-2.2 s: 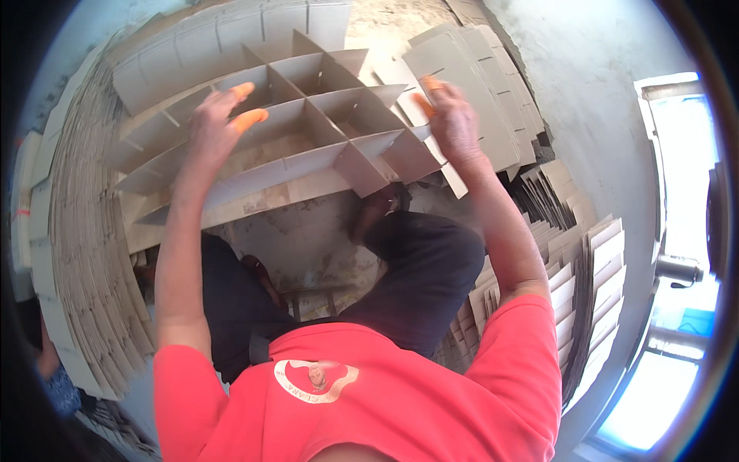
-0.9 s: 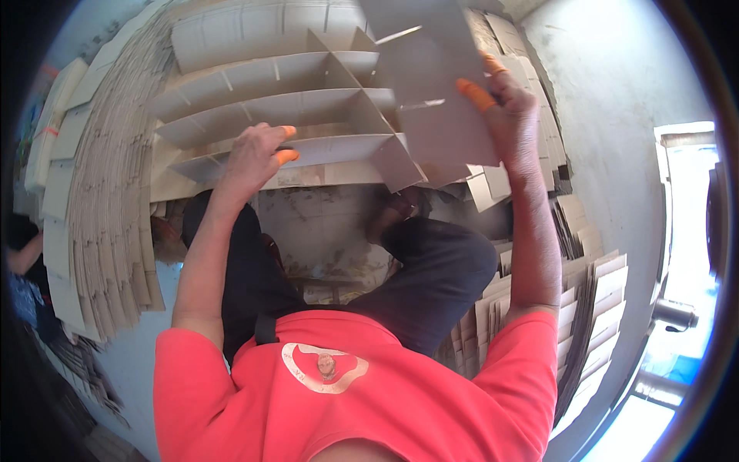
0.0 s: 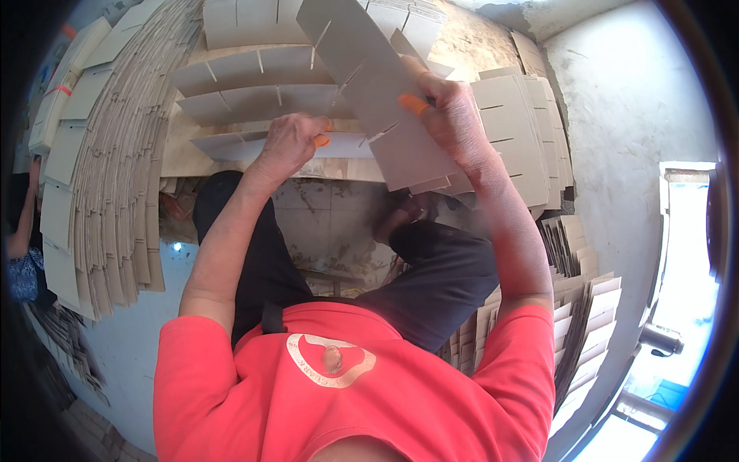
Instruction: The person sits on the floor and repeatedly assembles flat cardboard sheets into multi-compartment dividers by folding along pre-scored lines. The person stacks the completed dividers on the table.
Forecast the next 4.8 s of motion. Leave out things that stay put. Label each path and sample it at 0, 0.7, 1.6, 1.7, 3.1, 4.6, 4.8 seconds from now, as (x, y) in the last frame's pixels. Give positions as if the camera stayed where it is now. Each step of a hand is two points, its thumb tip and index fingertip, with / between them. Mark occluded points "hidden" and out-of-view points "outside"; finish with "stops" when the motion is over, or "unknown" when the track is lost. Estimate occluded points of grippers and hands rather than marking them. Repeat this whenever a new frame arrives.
cardboard grid divider: (306, 104) (322, 96) (372, 118) (372, 116) (373, 107) (291, 101) (291, 102)
short slotted cardboard strip: (375, 98) (350, 94) (362, 106) stops
short slotted cardboard strip: (508, 139) (508, 139) (508, 139) (508, 139) (486, 91) (322, 89) (319, 87)
left hand: (324, 136)/(324, 127) (332, 138)/(332, 128) (319, 138)/(321, 125) (318, 138)/(321, 124) (391, 133)/(396, 102) (273, 136)/(277, 130) (273, 136)/(277, 130)
right hand: (412, 103)/(407, 64) (382, 118)/(370, 94) (500, 176)/(511, 180) (490, 184)/(504, 186) (484, 172)/(492, 144) (356, 114)/(357, 65) (356, 113)/(357, 65)

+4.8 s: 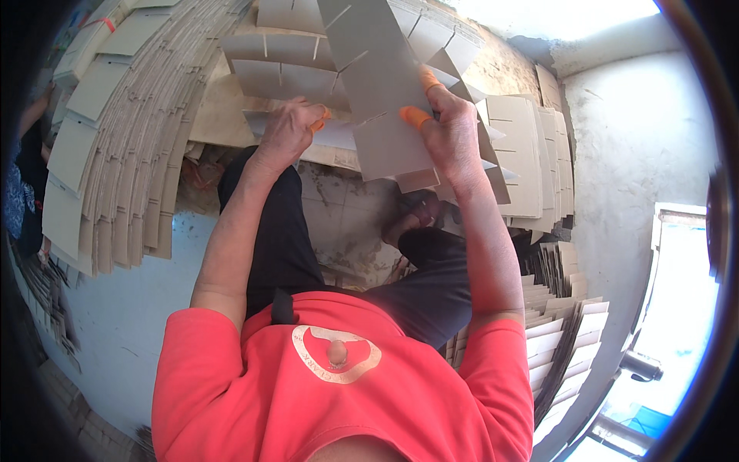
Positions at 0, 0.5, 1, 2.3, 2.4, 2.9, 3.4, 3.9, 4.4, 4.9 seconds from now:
cardboard grid divider: (341, 92) (339, 93) (370, 96) (377, 100) (378, 98) (374, 111) (387, 119) (378, 115) (378, 115) (394, 108)
short slotted cardboard strip: (379, 83) (375, 81) (349, 81) (347, 82) (349, 80) (347, 92) (353, 105) stops
short slotted cardboard strip: (516, 156) (516, 156) (516, 156) (516, 156) (516, 156) (516, 156) (516, 156) (507, 150) (564, 132) (348, 74)
left hand: (319, 120)/(324, 115) (322, 121)/(323, 114) (324, 122)/(326, 115) (331, 124)/(332, 115) (327, 112)/(327, 102) (289, 53)/(296, 41) (296, 48)/(315, 34) (290, 67)/(303, 44) (281, 97)/(281, 69) (286, 131)/(286, 116)
right hand: (412, 114)/(420, 72) (403, 111)/(414, 71) (373, 124)/(374, 95) (378, 134)/(368, 98) (379, 135)/(372, 99) (381, 150)/(372, 113) (530, 161)/(538, 151) (516, 199)/(542, 194) (565, 169)/(579, 163) (395, 125)/(411, 79)

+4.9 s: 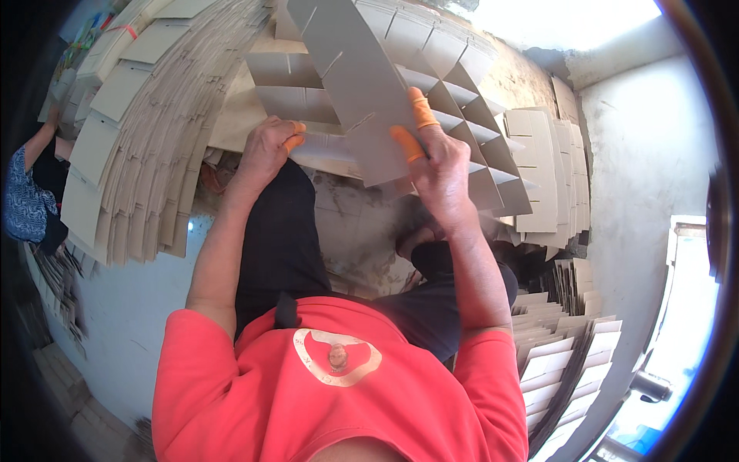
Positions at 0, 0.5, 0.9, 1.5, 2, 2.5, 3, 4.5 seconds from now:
cardboard grid divider: (410, 121) (396, 122) (390, 121) (378, 118) (343, 45) (130, 119) (172, 75) (202, 52)
short slotted cardboard strip: (360, 87) (327, 90) (314, 99) hidden hidden hidden hidden hidden
short slotted cardboard strip: (533, 167) (533, 167) (533, 167) (533, 167) (533, 167) (533, 167) (532, 166) (586, 148)
left hand: (301, 141)/(301, 126) (303, 138)/(302, 128) (307, 135)/(306, 125) (326, 115)/(343, 65) (342, 62)/(346, 50) (153, 89)/(132, 59) (201, 62)/(212, 26) (430, 52)/(437, 30)
right hand: (401, 135)/(417, 91) (370, 128)/(365, 106) (348, 166)/(343, 134) (437, 105)/(462, 98) (482, 121)/(492, 97) (516, 173)/(527, 161) (535, 201)/(555, 197) (577, 179)/(586, 179)

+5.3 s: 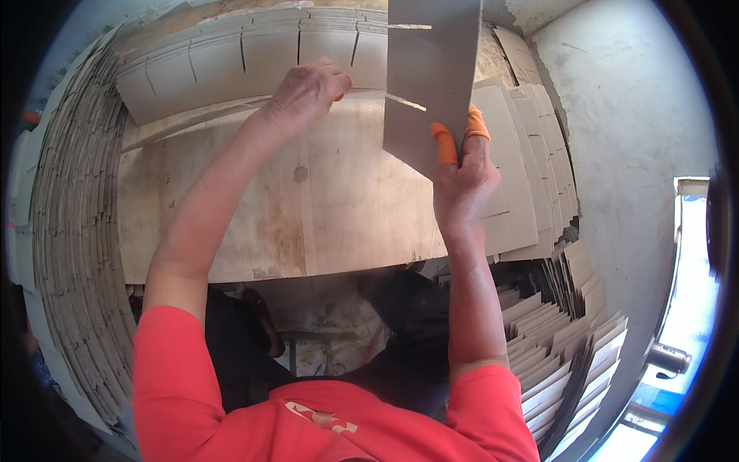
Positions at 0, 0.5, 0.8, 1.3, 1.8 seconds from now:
short slotted cardboard strip: (430, 75) (404, 79) (417, 63) (413, 64) (406, 74)
long slotted cardboard strip: (271, 106) (285, 141) (318, 147) (321, 182) (319, 187)
long slotted cardboard strip: (254, 64) (254, 64) (254, 64) (250, 71) (286, 83)
left hand: (331, 88)/(336, 90) (378, 141)/(373, 125) (324, 51)/(319, 18) (314, 45)/(321, 34) (343, 58)/(345, 55)
right hand: (441, 132)/(466, 103) (417, 143)/(433, 116) (430, 149)/(442, 113) (425, 145)/(449, 102) (424, 157)/(439, 102)

